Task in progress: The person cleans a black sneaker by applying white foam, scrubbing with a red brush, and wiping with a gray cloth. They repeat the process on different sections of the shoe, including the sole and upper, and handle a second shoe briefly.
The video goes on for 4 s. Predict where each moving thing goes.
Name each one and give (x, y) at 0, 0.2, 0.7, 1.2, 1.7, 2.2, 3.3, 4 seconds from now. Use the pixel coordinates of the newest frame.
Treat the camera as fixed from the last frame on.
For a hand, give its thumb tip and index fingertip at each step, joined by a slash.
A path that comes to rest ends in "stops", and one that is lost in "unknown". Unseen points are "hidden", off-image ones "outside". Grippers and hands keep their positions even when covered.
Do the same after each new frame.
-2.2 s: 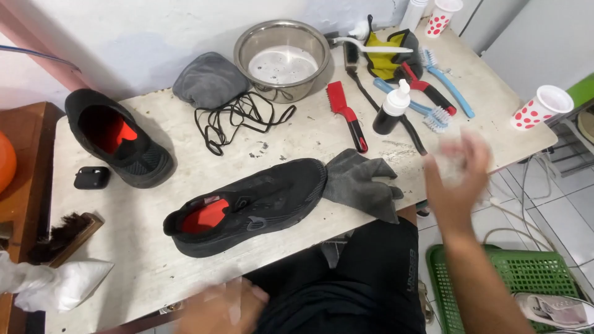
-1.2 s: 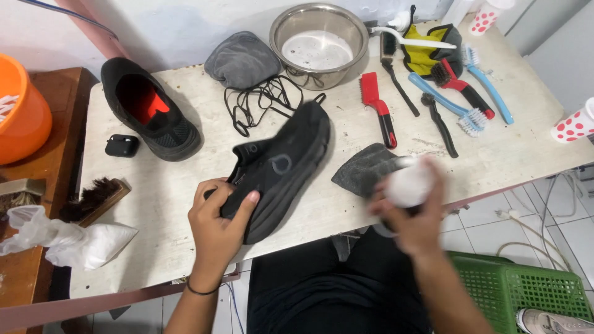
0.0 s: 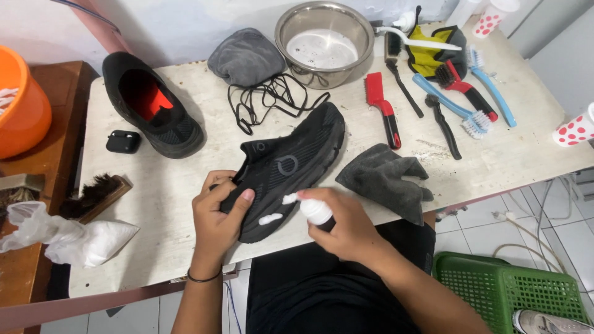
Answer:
black sneaker with red insole: (283, 172) (282, 172) (287, 176) (287, 179) (288, 185) (278, 175) (276, 175) (256, 174)
black and white foam pump bottle: (318, 213) (334, 196) (360, 182) (376, 161) (379, 143) (461, 132) (454, 120) (454, 120)
red brush with flat head: (384, 107) (384, 107) (384, 107) (384, 107) (384, 107) (384, 107) (383, 114) (345, 41)
left hand: (251, 188)/(239, 208) (248, 187)/(238, 210) (248, 194)/(238, 214) (246, 199)/(234, 220) (248, 203)/(234, 222) (238, 199)/(227, 213) (245, 211)/(232, 215) (231, 210)/(219, 214)
right hand: (309, 221)/(299, 191) (320, 206)/(315, 169) (348, 193)/(346, 157) (358, 174)/(360, 136) (366, 159)/(372, 112) (441, 138)/(480, 102) (386, 123)/(383, 109) (347, 43)/(343, 39)

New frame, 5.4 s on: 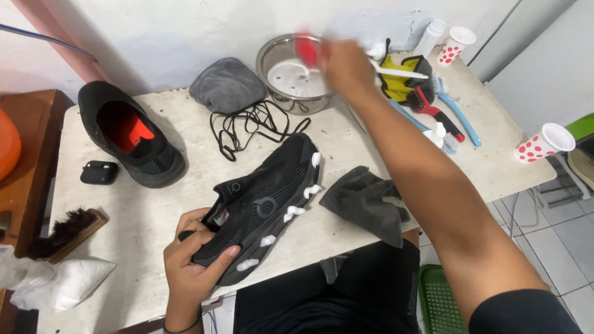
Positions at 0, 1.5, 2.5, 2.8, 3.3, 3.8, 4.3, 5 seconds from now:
black sneaker with red insole: (263, 208) (279, 205) (274, 210) (268, 208) (267, 196) (275, 199) (273, 199) (264, 198)
red brush with flat head: (320, 56) (349, 183) (352, 187) (344, 171) (329, 197) (336, 185) (331, 174) (323, 194)
left hand: (239, 245)/(224, 244) (258, 241)/(241, 253) (246, 248)/(229, 259) (240, 245)/(222, 258) (247, 234)/(234, 243) (259, 237)/(244, 251) (258, 236)/(242, 252) (244, 232)/(227, 253)
right hand: (328, 54)/(321, 63) (353, 183)/(351, 188) (354, 187)/(350, 194) (344, 168)/(347, 182) (334, 206)/(333, 206) (335, 187)/(335, 195) (328, 177)/(329, 176) (327, 202)/(319, 199)

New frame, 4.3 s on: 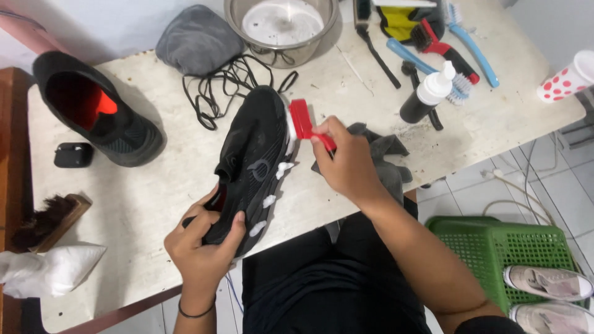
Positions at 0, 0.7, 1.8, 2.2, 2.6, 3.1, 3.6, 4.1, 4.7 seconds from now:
black sneaker with red insole: (252, 170) (241, 170) (241, 168) (241, 165) (244, 166) (249, 166) stops
red brush with flat head: (316, 136) (309, 160) (290, 208) (309, 171) (289, 221) (294, 221) (291, 230) (294, 220) (295, 222)
left hand: (240, 211)/(224, 228) (224, 207)/(208, 231) (219, 201)/(206, 219) (224, 199)/(210, 218) (211, 197)/(210, 224) (218, 198)/(219, 232) (221, 199)/(214, 232) (224, 199)/(226, 235) (228, 197)/(226, 229)
right hand: (313, 139)/(314, 139) (312, 168)/(304, 165) (297, 215)/(300, 212) (310, 182)/(308, 177) (291, 232)/(286, 224) (299, 235)/(295, 230) (294, 248)/(299, 250) (298, 238)/(300, 234) (296, 235)/(299, 227)

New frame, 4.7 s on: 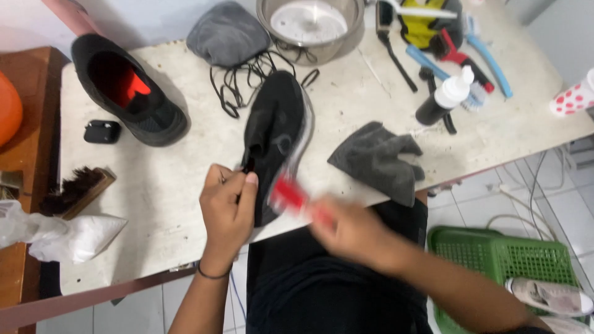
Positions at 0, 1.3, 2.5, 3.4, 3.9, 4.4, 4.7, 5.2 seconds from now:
black sneaker with red insole: (275, 147) (268, 146) (233, 139) (257, 146) (256, 149) (253, 148) (248, 148) (258, 150)
red brush with flat head: (309, 207) (318, 172) (304, 197) (311, 190) (317, 212) (318, 217) (311, 227) (320, 191)
left hand: (251, 173)/(246, 205) (234, 169)/(235, 204) (264, 174)/(250, 191) (282, 188)/(268, 203) (275, 186)/(264, 199) (277, 186)/(267, 203) (271, 183)/(266, 197) (278, 188)/(271, 202)
right hand: (309, 219)/(312, 213) (320, 186)/(317, 178) (304, 204)/(297, 203) (315, 195)/(302, 189) (316, 209)/(315, 224) (318, 221)/(312, 227) (312, 233)/(305, 232) (319, 198)/(311, 192)

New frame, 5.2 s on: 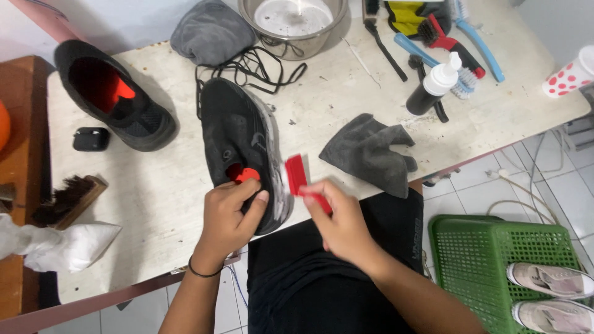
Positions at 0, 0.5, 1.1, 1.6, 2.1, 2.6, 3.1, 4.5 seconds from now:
black sneaker with red insole: (242, 155) (239, 161) (239, 158) (241, 161) (245, 161) (240, 158) (262, 168) (264, 175)
red brush with flat head: (309, 193) (312, 229) (296, 236) (304, 224) (302, 227) (303, 224) (297, 250) (328, 167)
left hand: (264, 192)/(258, 207) (250, 201)/(230, 222) (247, 193)/(232, 221) (244, 192)/(241, 228) (237, 197)/(231, 231) (229, 195)/(221, 231) (240, 203)/(232, 238) (239, 211)/(229, 241)
right hand: (308, 200)/(299, 194) (314, 237)/(314, 224) (301, 238)/(299, 230) (305, 235)/(305, 213) (300, 237)/(303, 228) (294, 238)/(301, 220) (300, 256)/(297, 245) (327, 177)/(330, 165)

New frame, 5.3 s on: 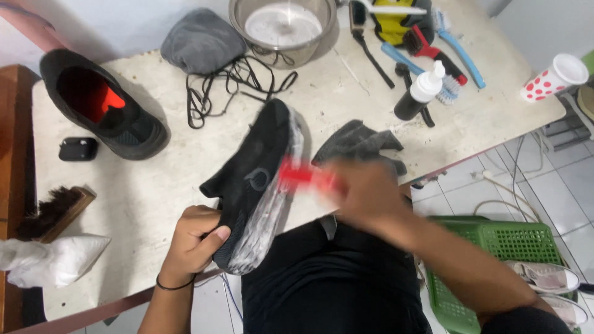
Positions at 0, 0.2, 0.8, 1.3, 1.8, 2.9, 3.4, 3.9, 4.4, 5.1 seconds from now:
black sneaker with red insole: (256, 186) (258, 195) (248, 208) (238, 215) (236, 219) (245, 217) (252, 215) (255, 214) (254, 211) (251, 207)
red brush with flat head: (317, 179) (318, 196) (328, 176) (336, 138) (327, 139) (333, 139) (335, 150) (334, 141) (326, 158) (321, 161)
left hand: (228, 225)/(206, 243) (226, 235)/(201, 249) (211, 247)/(188, 259) (189, 249)/(169, 258) (183, 256)/(166, 264) (203, 254)/(179, 267) (216, 261)/(188, 268) (223, 262)/(193, 268) (234, 263)/(203, 272) (241, 263)/(212, 275)
right hand: (323, 178)/(329, 197) (320, 203)/(318, 190) (334, 181)/(326, 186) (333, 142)/(332, 139) (325, 143)/(326, 142) (329, 139)/(332, 143) (338, 150)/(332, 157) (339, 142)/(332, 149) (327, 158)/(317, 161) (318, 161)/(311, 162)

